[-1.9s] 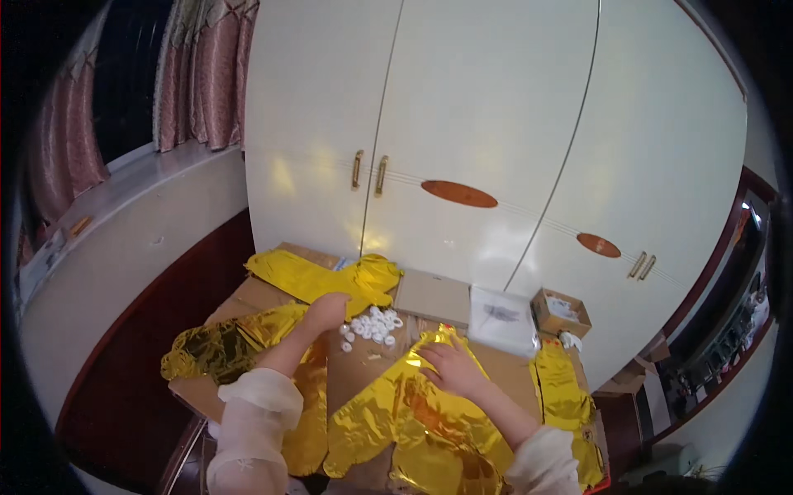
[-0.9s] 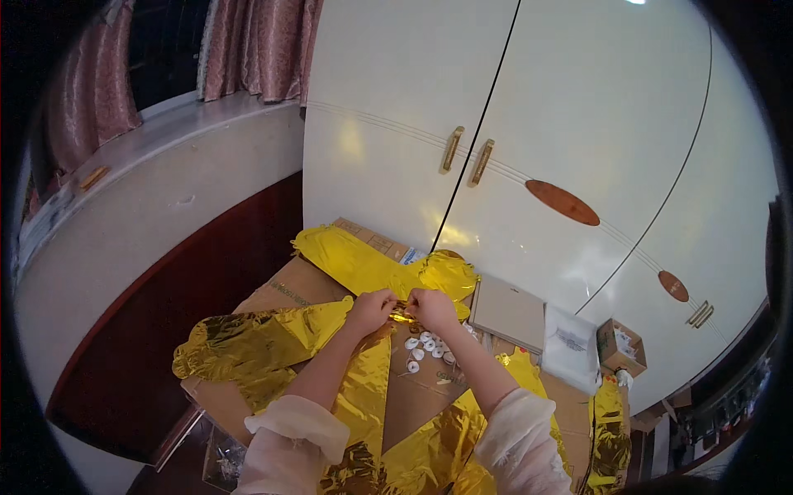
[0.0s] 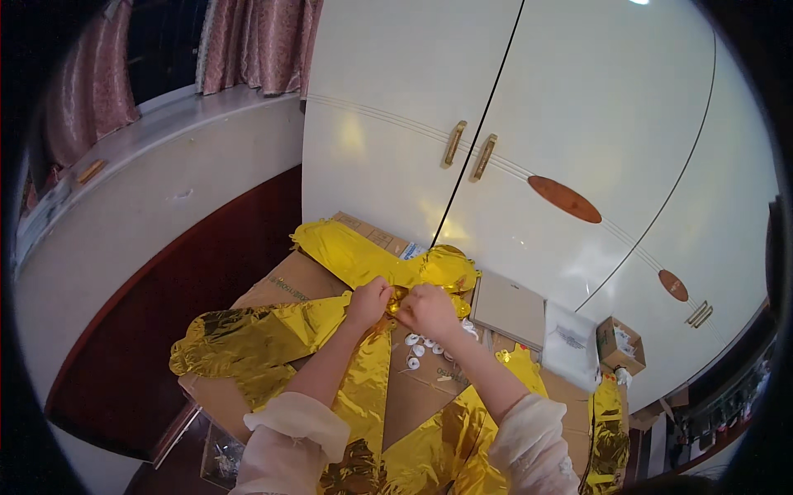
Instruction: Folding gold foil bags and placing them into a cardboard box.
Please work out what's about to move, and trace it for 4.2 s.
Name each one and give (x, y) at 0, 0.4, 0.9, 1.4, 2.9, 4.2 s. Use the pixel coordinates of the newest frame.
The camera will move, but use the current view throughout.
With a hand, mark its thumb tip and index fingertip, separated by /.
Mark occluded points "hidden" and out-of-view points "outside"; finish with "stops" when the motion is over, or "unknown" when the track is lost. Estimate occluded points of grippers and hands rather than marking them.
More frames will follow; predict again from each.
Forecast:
gold foil bag with rounded end: (385, 269) (387, 268) (386, 269) (386, 269) (361, 254) (572, 412)
left hand: (392, 289)/(384, 288) (390, 294)/(394, 289) (397, 304)/(396, 298) (396, 294)/(395, 293) (275, 173)/(280, 164) (559, 336)/(545, 338)
right hand: (404, 313)/(409, 305) (408, 313)/(415, 313) (404, 301)/(411, 295) (409, 301)/(415, 288) (397, 320)/(408, 278) (641, 379)/(635, 379)

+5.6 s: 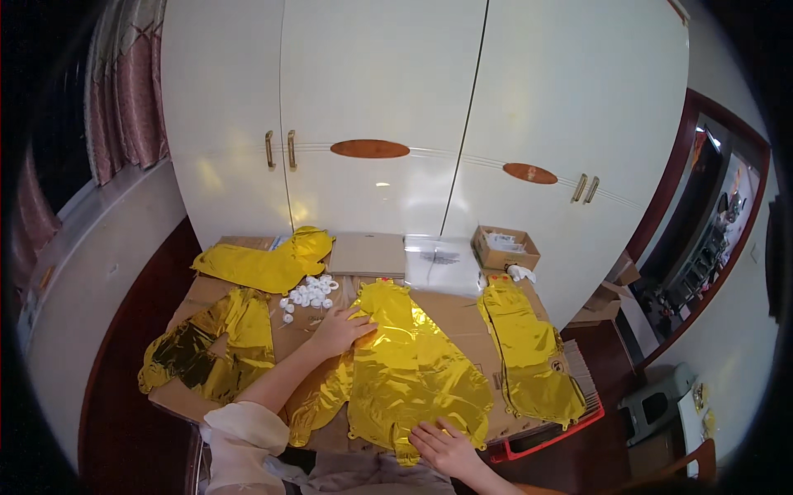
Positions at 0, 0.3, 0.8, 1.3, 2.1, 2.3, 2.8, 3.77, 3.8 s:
left hand: (356, 333)/(372, 323) (383, 353)/(388, 327) unknown
right hand: (422, 451)/(413, 438) (421, 458)/(415, 440) (446, 377)/(450, 352) (447, 376)/(446, 351) (443, 380)/(439, 362) (442, 363)/(443, 351) (431, 349)/(436, 325) (419, 369)/(414, 342) (418, 369)/(414, 340)

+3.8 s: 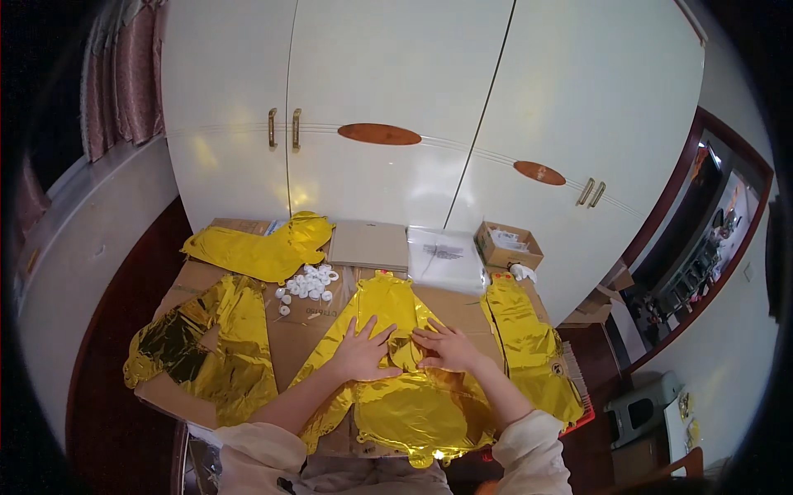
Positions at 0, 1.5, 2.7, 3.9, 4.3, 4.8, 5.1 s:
left hand: (400, 373)/(392, 342) (416, 379)/(408, 336) unknown
right hand: (418, 366)/(415, 336) (446, 371)/(459, 344) (481, 436)/(494, 440) (436, 440)/(436, 413) (419, 457)/(421, 418) (411, 447)/(407, 426) (413, 452)/(404, 435)

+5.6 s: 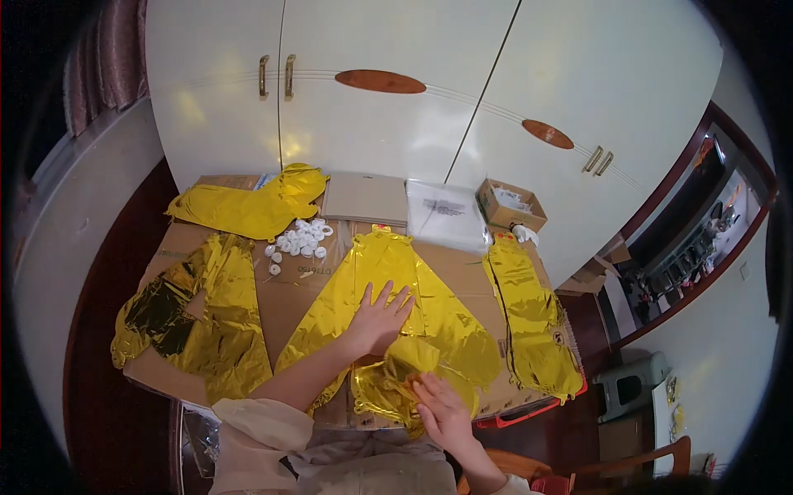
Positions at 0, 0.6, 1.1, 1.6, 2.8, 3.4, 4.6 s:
right hand: (418, 405)/(415, 385) (425, 411)/(421, 393) (439, 408)/(428, 393) (404, 419)/(395, 402) (425, 397)/(427, 360) (435, 431)/(424, 386) (435, 401)/(435, 384)

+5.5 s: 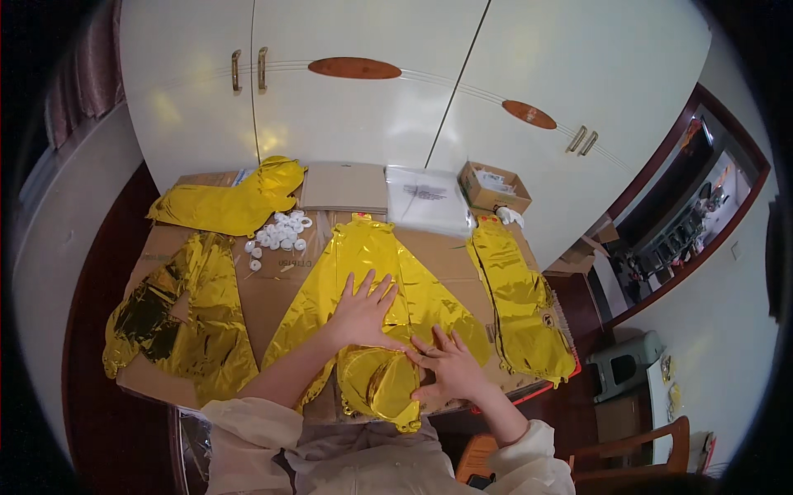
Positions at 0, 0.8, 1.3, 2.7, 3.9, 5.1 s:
right hand: (414, 402)/(407, 348) (419, 419)/(409, 389) (415, 399)/(415, 371) (411, 410)/(406, 349) (410, 327)/(406, 310) (442, 335)/(456, 309)

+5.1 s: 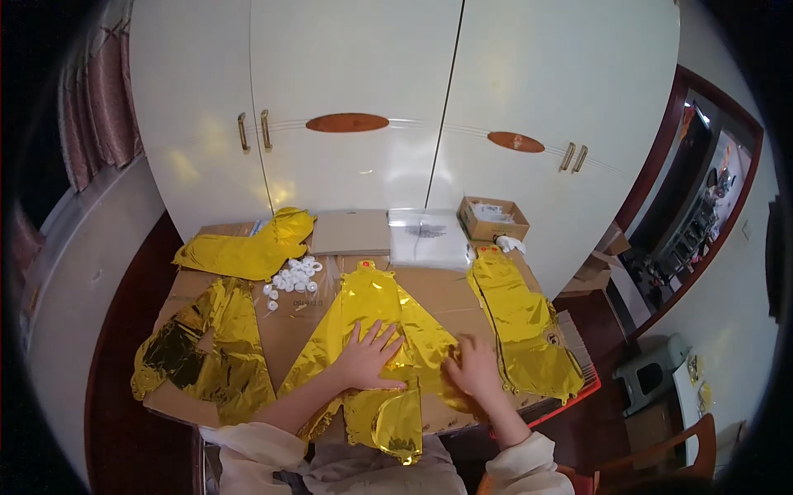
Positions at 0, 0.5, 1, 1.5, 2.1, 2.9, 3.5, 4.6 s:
gold foil bag with rounded end: hidden (382, 390) (362, 382) (376, 308) (375, 306) (375, 303) (375, 303) hidden
V-shaped gold foil bag: (421, 337) (432, 344) (417, 354) (415, 358) (407, 359) (405, 352) (399, 350) (387, 353)
right hand: (447, 362)/(459, 337) (474, 383)/(490, 361) (387, 420)/(382, 391) (378, 409)/(380, 385) (413, 409)/(418, 381) (413, 410)/(416, 390) stops

